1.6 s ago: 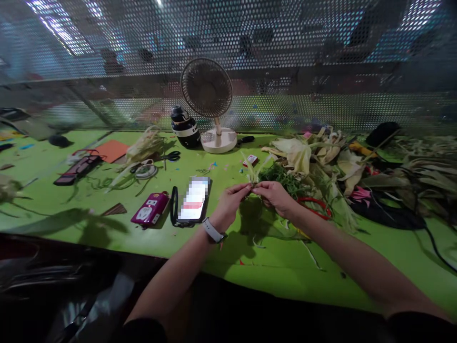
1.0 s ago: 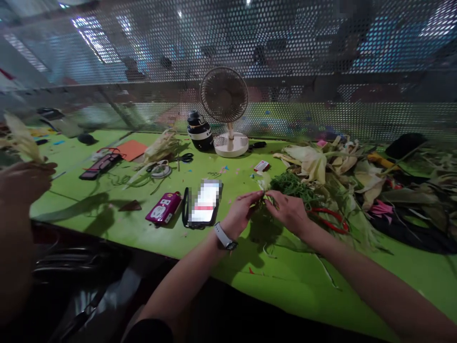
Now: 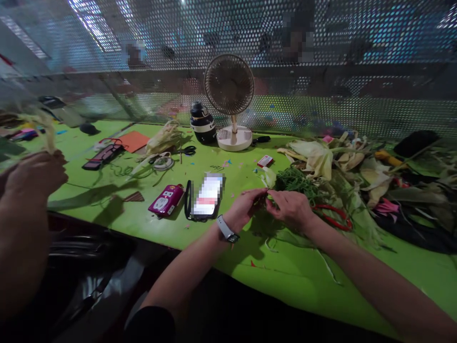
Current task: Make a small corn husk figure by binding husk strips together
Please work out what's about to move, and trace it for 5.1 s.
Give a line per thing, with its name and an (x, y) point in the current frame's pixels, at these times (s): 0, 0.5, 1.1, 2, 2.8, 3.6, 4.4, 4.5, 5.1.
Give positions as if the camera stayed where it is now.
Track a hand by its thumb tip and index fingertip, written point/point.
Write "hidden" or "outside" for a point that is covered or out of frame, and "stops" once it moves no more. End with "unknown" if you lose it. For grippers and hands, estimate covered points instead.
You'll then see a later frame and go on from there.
small bundle of corn husk strips: (268, 186) (268, 186) (272, 184) (271, 187) (270, 200) stops
left hand: (268, 190)/(267, 192) (268, 190)/(267, 192) (275, 196)/(274, 187) (277, 202)/(272, 203) (277, 213)/(270, 206) (272, 203)/(268, 202) (273, 207)/(269, 200) (272, 207)/(269, 198) (273, 207)/(270, 202)
right hand: (269, 200)/(267, 194) (270, 199)/(267, 198) (277, 186)/(277, 190) (273, 184)/(271, 184) (267, 184)/(263, 181) (278, 208)/(266, 196) (279, 211)/(275, 212) (279, 212)/(275, 213) (278, 217)/(274, 218)

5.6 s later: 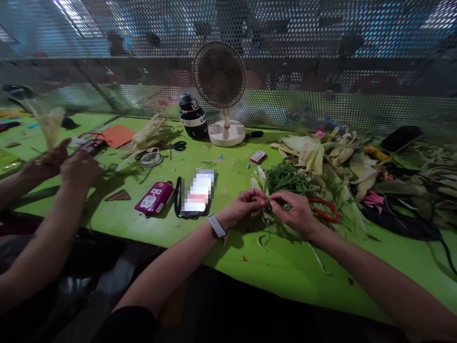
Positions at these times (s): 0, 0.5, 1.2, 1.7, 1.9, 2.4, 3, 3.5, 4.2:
right hand: (273, 203)/(268, 203) (270, 201)/(267, 201) (274, 203)/(269, 203) (274, 204)/(270, 207) (276, 203)/(272, 208) (277, 203)/(276, 211) (273, 212)/(270, 214) (270, 223)/(262, 219) (266, 212)/(268, 203)

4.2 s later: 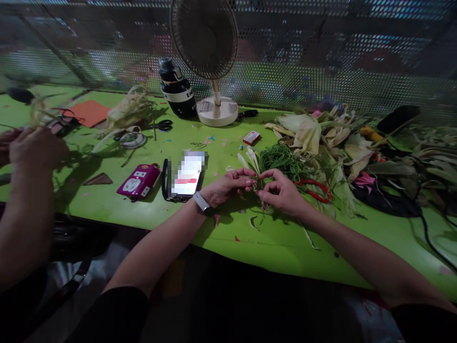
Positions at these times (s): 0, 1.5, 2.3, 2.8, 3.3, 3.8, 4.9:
small bundle of corn husk strips: (256, 174) (254, 176) (254, 173) (257, 171) (257, 171) (258, 171) (247, 149)
left hand: (253, 183)/(255, 176) (254, 187)/(256, 183) (256, 185)/(256, 178) (257, 184)/(260, 177) (257, 186)/(261, 176) (255, 180)/(254, 169) (241, 148)/(246, 123)
right hand: (257, 194)/(260, 185) (260, 187)/(262, 186) (259, 185)/(262, 186) (263, 174)/(263, 184) (261, 177)/(266, 184) (274, 168)/(278, 178) (253, 140)/(259, 153)

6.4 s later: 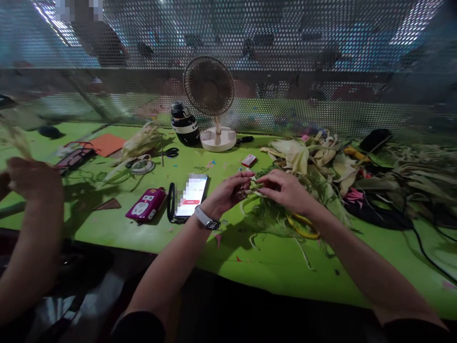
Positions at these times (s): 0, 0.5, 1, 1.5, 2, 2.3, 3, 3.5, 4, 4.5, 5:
small bundle of corn husk strips: (253, 185) (256, 189) (252, 187) (251, 189) (251, 191) (250, 192) (257, 192) (260, 200) stops
left hand: (250, 181)/(253, 175) (251, 184)/(254, 178) (251, 190)/(253, 186) (251, 196)/(251, 191) (254, 200)/(252, 194) (253, 201)/(253, 198) (249, 200)/(258, 193) (253, 204)/(261, 198) (252, 204)/(258, 200) (257, 206)/(260, 202) (255, 203)/(260, 197)
right hand: (259, 190)/(256, 184) (264, 194)/(262, 193) (257, 199)/(254, 199) (254, 197)/(255, 199) (257, 196)/(255, 195) (256, 199)/(255, 197) (262, 194)/(260, 194) (260, 196)/(260, 202) (254, 198)/(249, 202) (252, 202)/(246, 204) (260, 194)/(257, 198)

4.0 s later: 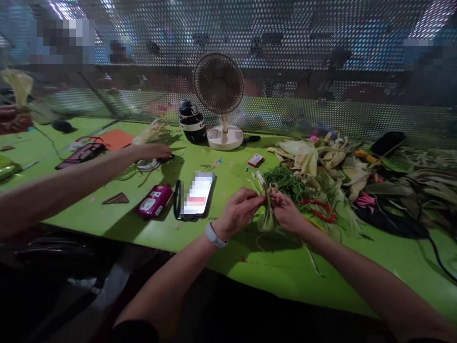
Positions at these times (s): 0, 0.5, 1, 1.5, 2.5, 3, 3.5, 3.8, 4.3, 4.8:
small bundle of corn husk strips: (266, 202) (268, 204) (269, 202) (265, 200) (260, 199) (263, 199) (263, 193) (243, 185) (239, 188) (261, 198)
left hand: (260, 204)/(267, 200) (265, 207)/(268, 203) (264, 204)/(269, 198) (263, 204)/(266, 203) (257, 200)/(259, 203) (257, 208)/(260, 209) (254, 200)/(255, 200) (234, 183)/(237, 183) (225, 174)/(229, 177) (248, 200)/(254, 196)
right hand: (262, 199)/(257, 203) (260, 202)/(254, 204) (268, 194)/(265, 198) (270, 197)/(267, 197) (266, 209)/(268, 210) (260, 200)/(264, 204) (268, 201)/(270, 204) (272, 189)/(274, 189) (285, 178)/(286, 186) (279, 169)/(290, 181)

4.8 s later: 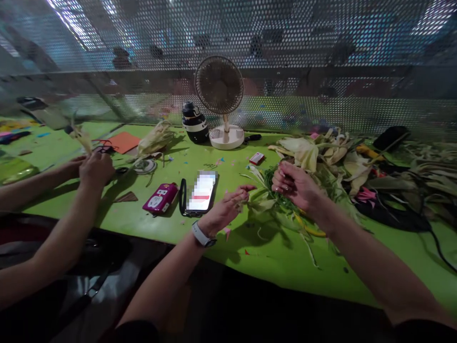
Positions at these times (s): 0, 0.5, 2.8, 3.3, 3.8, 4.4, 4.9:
small bundle of corn husk strips: (261, 193) (260, 184) (248, 159) (251, 160) (273, 174) (268, 172) (256, 137)
large scissors with red and yellow handles: (307, 220) (307, 220) hidden hidden (385, 206) (360, 198) (349, 202)
left hand: (249, 196)/(255, 192) (244, 187)/(258, 215) (258, 172)/(256, 165) (259, 173)/(257, 166) (277, 183)/(274, 178) (273, 168)/(268, 166) (264, 157)/(260, 154)
right hand: (278, 165)/(289, 177) (282, 147)/(291, 162) unknown

